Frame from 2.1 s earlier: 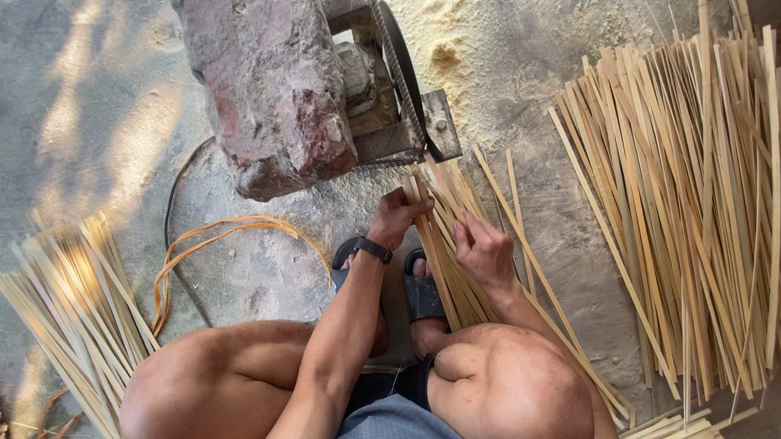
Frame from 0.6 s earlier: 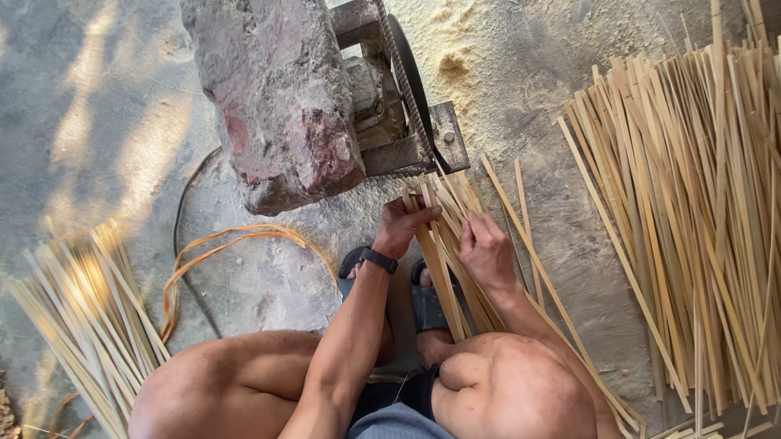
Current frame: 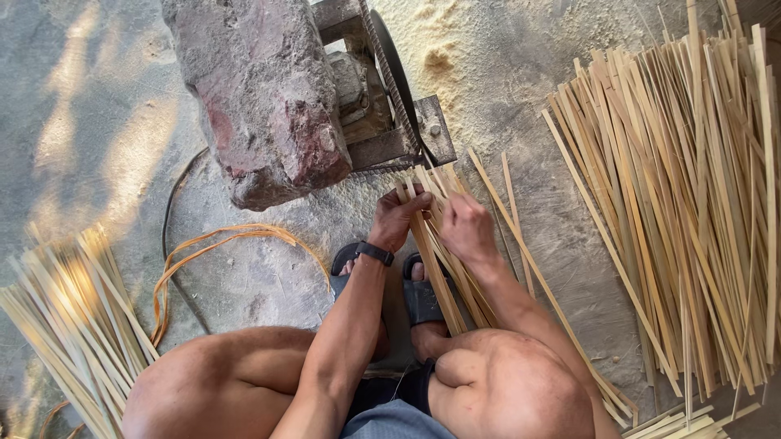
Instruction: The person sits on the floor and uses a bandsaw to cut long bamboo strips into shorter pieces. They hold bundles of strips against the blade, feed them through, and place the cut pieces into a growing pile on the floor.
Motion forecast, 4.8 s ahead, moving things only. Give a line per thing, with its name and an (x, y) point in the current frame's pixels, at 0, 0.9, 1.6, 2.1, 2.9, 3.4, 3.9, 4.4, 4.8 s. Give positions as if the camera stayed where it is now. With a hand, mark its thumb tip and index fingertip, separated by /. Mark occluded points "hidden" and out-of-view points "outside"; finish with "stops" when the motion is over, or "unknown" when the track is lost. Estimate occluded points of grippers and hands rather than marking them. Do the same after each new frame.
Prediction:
thin bamboo strip: (456, 219) (475, 238) hidden hidden hidden hidden hidden hidden hidden
thin bamboo strip: hidden hidden (466, 226) (452, 210) hidden hidden hidden hidden hidden
thin bamboo strip: hidden hidden hidden hidden (458, 222) (478, 244) hidden hidden hidden
thin bamboo strip: hidden hidden hidden hidden hidden hidden (462, 224) (474, 242) hidden
left hand: (426, 197)/(424, 191) (433, 202)/(430, 195) (429, 208)/(429, 199) (423, 195)/(422, 190) (426, 186)/(428, 201) (435, 205)/(432, 209) (428, 199)/(434, 198) (430, 201)/(430, 199) (435, 203)/(436, 194)
right hand: (449, 203)/(446, 190) (461, 231)/(466, 219) (459, 213)/(458, 202) (437, 186)/(437, 179) (445, 200)/(446, 192) (462, 235)/(468, 223) (451, 205)/(450, 193) (461, 233)/(464, 219) (453, 209)/(453, 198)

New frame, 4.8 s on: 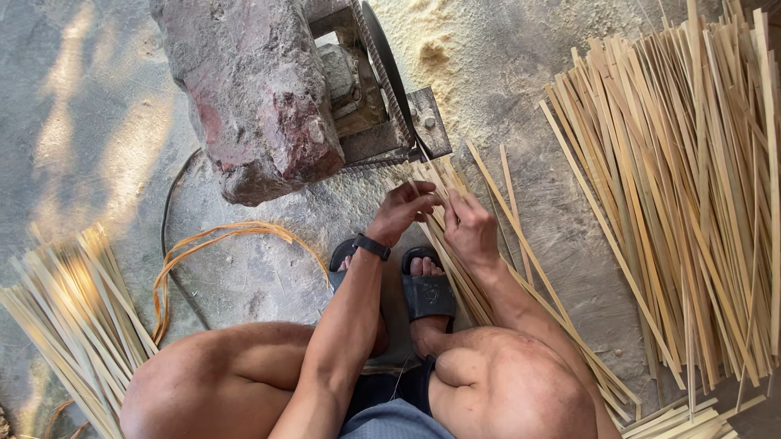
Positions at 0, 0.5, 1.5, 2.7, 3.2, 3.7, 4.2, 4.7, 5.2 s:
bundle of bamboo strips: (478, 290) (478, 290) (478, 290) (511, 290) (511, 282) (646, 265) outside outside outside
thin bamboo strip: (461, 222) (472, 237) hidden hidden hidden hidden hidden hidden hidden
left hand: (431, 197)/(432, 188) (424, 189)/(425, 186) (425, 220)/(407, 217) (504, 236)/(463, 222) (517, 236)/(498, 224) (637, 185)/(596, 156) outside outside outside
right hand: (449, 203)/(449, 192) (457, 227)/(462, 213) (491, 257)/(536, 227) (493, 307)/(501, 290) (493, 306)/(515, 281) (550, 239)/(601, 209) (736, 181)/outside (652, 203)/(779, 153) (607, 200)/(668, 153)

